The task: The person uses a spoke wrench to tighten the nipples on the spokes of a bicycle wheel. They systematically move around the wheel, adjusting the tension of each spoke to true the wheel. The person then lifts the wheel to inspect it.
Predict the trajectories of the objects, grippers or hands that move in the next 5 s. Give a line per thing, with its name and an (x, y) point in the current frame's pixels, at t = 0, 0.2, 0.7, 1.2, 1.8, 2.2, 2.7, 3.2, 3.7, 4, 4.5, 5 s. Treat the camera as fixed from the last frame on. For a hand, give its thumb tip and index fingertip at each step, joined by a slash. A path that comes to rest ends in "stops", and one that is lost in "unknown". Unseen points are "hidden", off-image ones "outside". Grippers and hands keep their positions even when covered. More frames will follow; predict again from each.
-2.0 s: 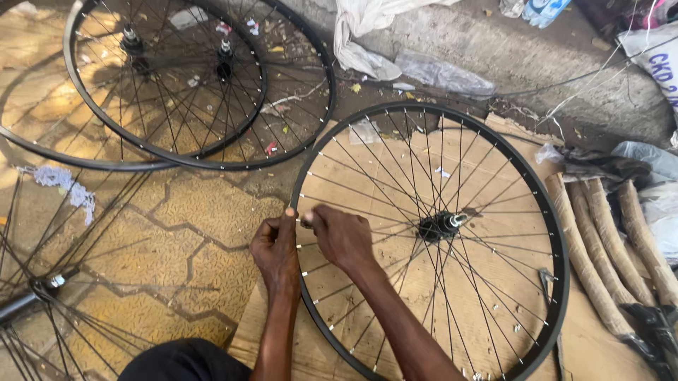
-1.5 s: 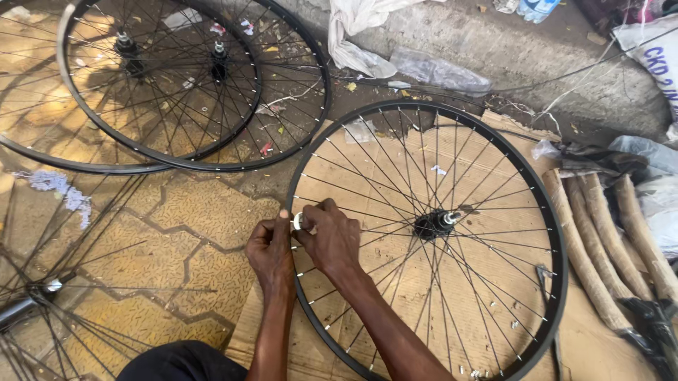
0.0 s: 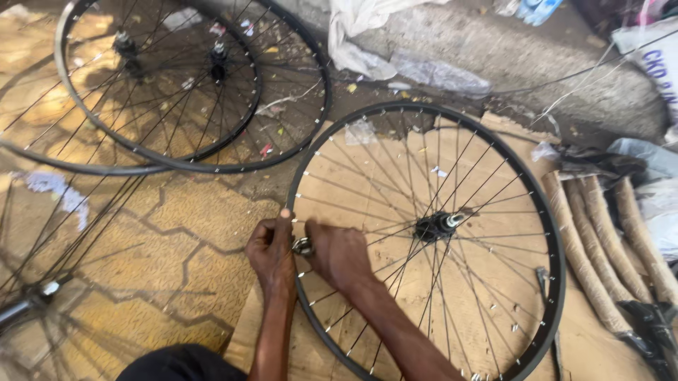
round silver spoke wrench: (303, 247) (302, 246) (309, 247) (301, 247) (314, 221) (300, 221) (319, 226) (304, 251) (306, 250) (303, 250) (313, 250) (308, 277)
right hand: (304, 249)/(312, 230) (304, 264)/(305, 241) (316, 260)/(312, 246) (306, 260)/(308, 256) (308, 231)/(310, 212) (300, 225)/(314, 224) (314, 240)/(319, 212) (299, 233)/(312, 243) (310, 262)/(310, 254) (302, 233)/(312, 242) (315, 261)/(315, 245) (305, 274)/(317, 275)

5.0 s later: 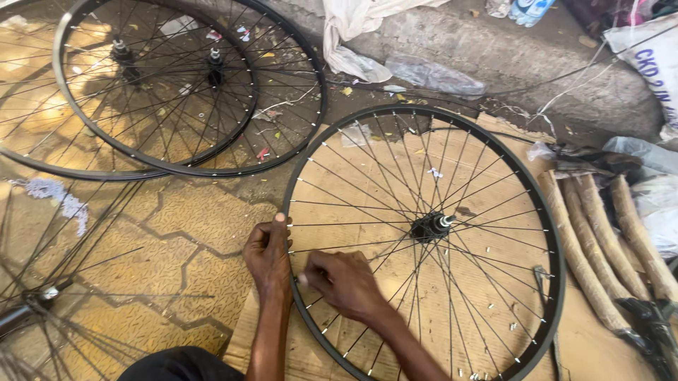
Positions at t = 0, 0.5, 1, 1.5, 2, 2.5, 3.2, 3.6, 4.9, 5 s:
round silver spoke wrench: (304, 278) (299, 223) (300, 221) (298, 218) (292, 218) (296, 218) (298, 218) (307, 219) (300, 238) (300, 239)
left hand: (279, 215)/(285, 232) (281, 214)/(288, 210) (280, 216)/(292, 220) (280, 215)/(291, 219) (279, 216)/(289, 227) (280, 216)/(288, 227) (279, 214)/(288, 226) (281, 215)/(289, 227) (277, 214)/(277, 248) (275, 215)/(277, 246)
right hand: (301, 276)/(313, 276) (299, 238)/(309, 222) (298, 228)/(299, 217) (298, 232)/(307, 224) (292, 218)/(302, 222) (297, 231)/(302, 207) (294, 230)/(301, 220) (302, 232)/(310, 213) (294, 255)/(303, 235) (297, 250)/(306, 235)

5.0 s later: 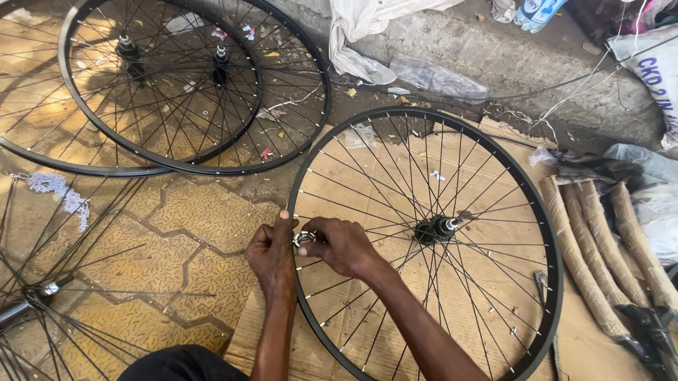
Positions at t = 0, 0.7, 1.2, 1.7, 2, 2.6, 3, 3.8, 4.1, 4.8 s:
round silver spoke wrench: (304, 239) (312, 206) (312, 224) (302, 226) (320, 249) (303, 251) (301, 248) (309, 236) (300, 238) (301, 235)
left hand: (280, 214)/(281, 246) (285, 216)/(288, 236) (286, 217)/(289, 239) (286, 216)/(291, 233) (284, 214)/(281, 243) (284, 215)/(279, 244) (284, 214)/(281, 240) (283, 214)/(280, 246) stops
right hand: (301, 251)/(310, 235) (308, 194)/(320, 196) (310, 220)/(319, 223) (304, 228)/(317, 226) (318, 259)/(317, 245) (300, 243)/(312, 246) (308, 265)/(309, 255) (304, 242)/(308, 233) (297, 243)/(311, 241) (298, 246)/(310, 242)

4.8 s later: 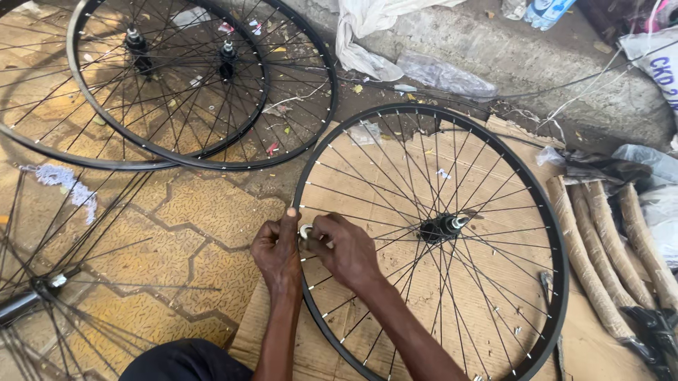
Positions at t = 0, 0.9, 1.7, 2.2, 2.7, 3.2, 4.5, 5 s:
round silver spoke wrench: (307, 232) (318, 253) (327, 235) (306, 233) (324, 198) (326, 241) (312, 264) (318, 212)
left hand: (289, 211)/(285, 242) (294, 209)/(289, 241) (291, 211)/(286, 244) (290, 209)/(286, 242) (296, 213)/(298, 211) (288, 212)/(286, 246) (292, 212)/(285, 246) (292, 212)/(299, 215)
right hand: (304, 243)/(316, 239) (315, 267)/(324, 245) (324, 252)/(325, 234) (302, 233)/(312, 235) (317, 212)/(321, 192) (320, 245)/(320, 232) (311, 263)/(324, 263) (317, 220)/(324, 204)

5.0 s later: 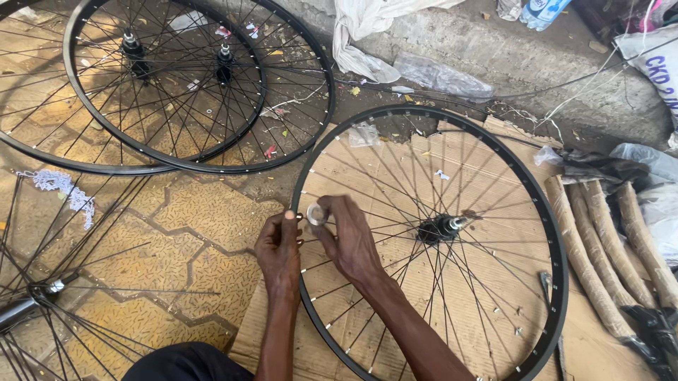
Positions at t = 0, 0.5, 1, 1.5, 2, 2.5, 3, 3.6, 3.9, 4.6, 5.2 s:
round silver spoke wrench: (317, 214) (305, 218) (328, 221) (311, 239) (309, 241) (321, 265) (312, 264) (325, 225) (307, 223) (312, 222) (306, 246)
left hand: (291, 213)/(298, 217) (291, 215)/(297, 223) (286, 213)/(287, 245) (290, 212)/(288, 248) (288, 214)/(284, 251) (286, 213)/(281, 251) (287, 213)/(283, 250) (288, 214)/(293, 232) stops
right hand: (316, 222)/(322, 205) (306, 208)/(314, 216) (323, 236)/(329, 219) (307, 252)/(319, 237) (306, 260)/(315, 242) (319, 278)/(316, 253) (312, 280)/(323, 272) (322, 235)/(325, 213) (307, 208)/(315, 222) (314, 224)/(324, 219) (303, 242)/(315, 248)

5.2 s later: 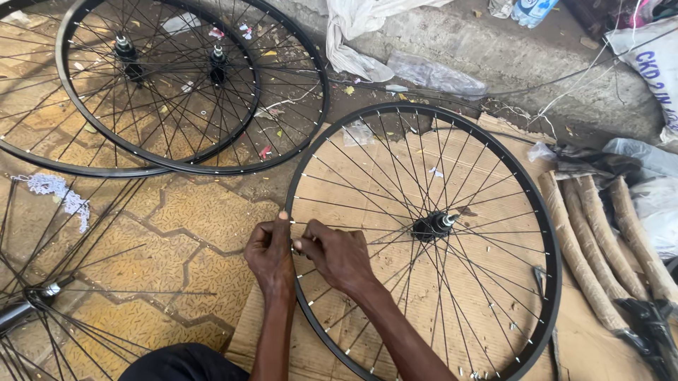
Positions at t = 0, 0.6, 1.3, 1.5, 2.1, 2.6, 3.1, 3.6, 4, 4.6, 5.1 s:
round silver spoke wrench: (300, 247) (320, 269) (303, 225) (306, 221) (305, 222) (302, 253) (302, 252) (308, 232) (299, 229) (304, 249) (300, 252)
left hand: (281, 216)/(285, 236) (283, 213)/(287, 233) (280, 215)/(288, 217) (280, 215)/(289, 223) (283, 214)/(286, 236) stops
right hand: (296, 243)/(309, 248) (319, 279)/(319, 262) (305, 241)/(309, 234) (308, 233)/(309, 209) (301, 230)/(309, 225) (305, 255)/(309, 246) (301, 262)/(310, 254) (303, 232)/(307, 222) (299, 233)/(309, 234) (306, 251)/(310, 247) (304, 260)/(304, 253)

